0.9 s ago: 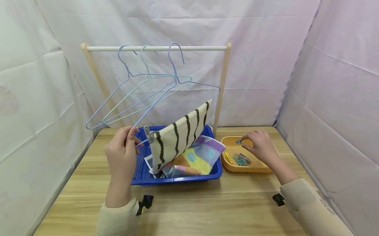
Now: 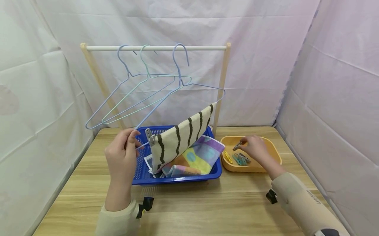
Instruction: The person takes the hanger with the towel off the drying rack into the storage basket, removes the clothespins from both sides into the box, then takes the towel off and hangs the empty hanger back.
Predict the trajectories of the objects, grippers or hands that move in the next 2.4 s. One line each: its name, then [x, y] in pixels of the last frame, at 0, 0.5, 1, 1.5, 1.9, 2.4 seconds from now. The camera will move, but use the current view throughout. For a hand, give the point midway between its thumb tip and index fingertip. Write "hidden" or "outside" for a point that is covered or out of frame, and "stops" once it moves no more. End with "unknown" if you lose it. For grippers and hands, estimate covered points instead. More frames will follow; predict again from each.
gray clothespin: [237, 146] [236, 149] [235, 151] stops
right hand: [240, 146] [239, 147] [239, 148] [239, 146] [236, 142] [232, 140]

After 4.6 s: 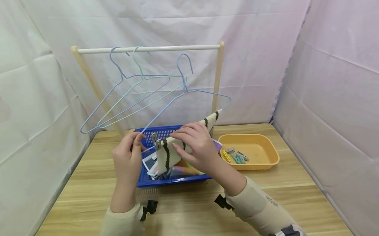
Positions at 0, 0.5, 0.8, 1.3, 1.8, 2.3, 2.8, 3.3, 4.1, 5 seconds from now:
blue wire hanger: [185, 108] [191, 110] [194, 112] [197, 114] [196, 114] [196, 114] [196, 114] [196, 114] [195, 114] [189, 111]
cream towel with dark stripes: [181, 144] [177, 150] [178, 150] [180, 151] [179, 151] [179, 151] [178, 155] [178, 155] [179, 154] [185, 145]
gray clothespin: [156, 141] [160, 143] [163, 143] [165, 144] [166, 145] [166, 146] [167, 147] [167, 147] [171, 144] [191, 145]
left hand: [140, 136] [146, 137] [149, 138] [152, 138] [151, 138] [151, 139] [151, 139] [151, 139] [151, 138] [144, 138]
right hand: [172, 141] [164, 143] [163, 143] [163, 144] [164, 144] [165, 147] [167, 147] [168, 149] [175, 147] [192, 147]

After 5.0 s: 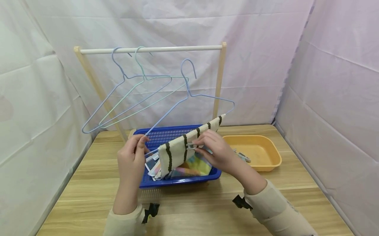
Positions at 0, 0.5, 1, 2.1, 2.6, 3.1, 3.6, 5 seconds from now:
blue wire hanger: [190, 112] [188, 112] [188, 112] [185, 111] [184, 111] [185, 111] [184, 111] [175, 106]
cream towel with dark stripes: [186, 146] [187, 145] [187, 145] [185, 144] [185, 143] [185, 143] [185, 143] [180, 138]
gray clothespin: [192, 146] [201, 147] [215, 146] [232, 144] [237, 145] [242, 152] [245, 156] hidden
left hand: [145, 139] [143, 139] [142, 139] [138, 139] [139, 139] [139, 139] [139, 140] [130, 140]
right hand: [193, 148] [204, 148] [217, 147] [233, 146] [238, 144] [242, 149] [248, 155] [231, 145]

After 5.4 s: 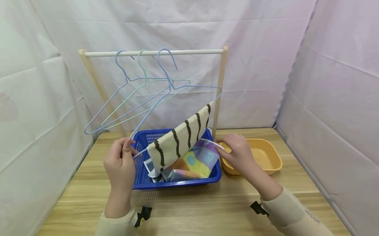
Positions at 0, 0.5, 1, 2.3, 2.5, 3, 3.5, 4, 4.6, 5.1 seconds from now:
blue wire hanger: [175, 106] [180, 109] [185, 113] [189, 118] [189, 118] [188, 116] [182, 110] [176, 106] [168, 102] [161, 100]
cream towel with dark stripes: [179, 139] [184, 140] [185, 143] [188, 151] [188, 151] [188, 150] [185, 146] [181, 144] [177, 142] [176, 140]
left hand: [129, 141] [133, 144] [136, 146] [139, 148] [138, 147] [137, 146] [132, 141] [127, 137] [120, 135] [115, 135]
right hand: [216, 145] [203, 145] [196, 144] [194, 147] [195, 147] [197, 149] [194, 148] [193, 145] [195, 145] [196, 142]

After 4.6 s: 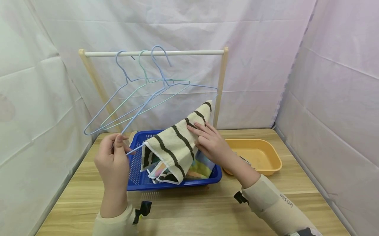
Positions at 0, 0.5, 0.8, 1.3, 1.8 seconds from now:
blue wire hanger: [169, 103] [162, 101] [158, 100] [151, 99] [144, 100]
cream towel with dark stripes: [178, 143] [177, 141] [175, 139] [173, 138] [172, 136]
left hand: [121, 136] [116, 135] [112, 135] [105, 135] [98, 136]

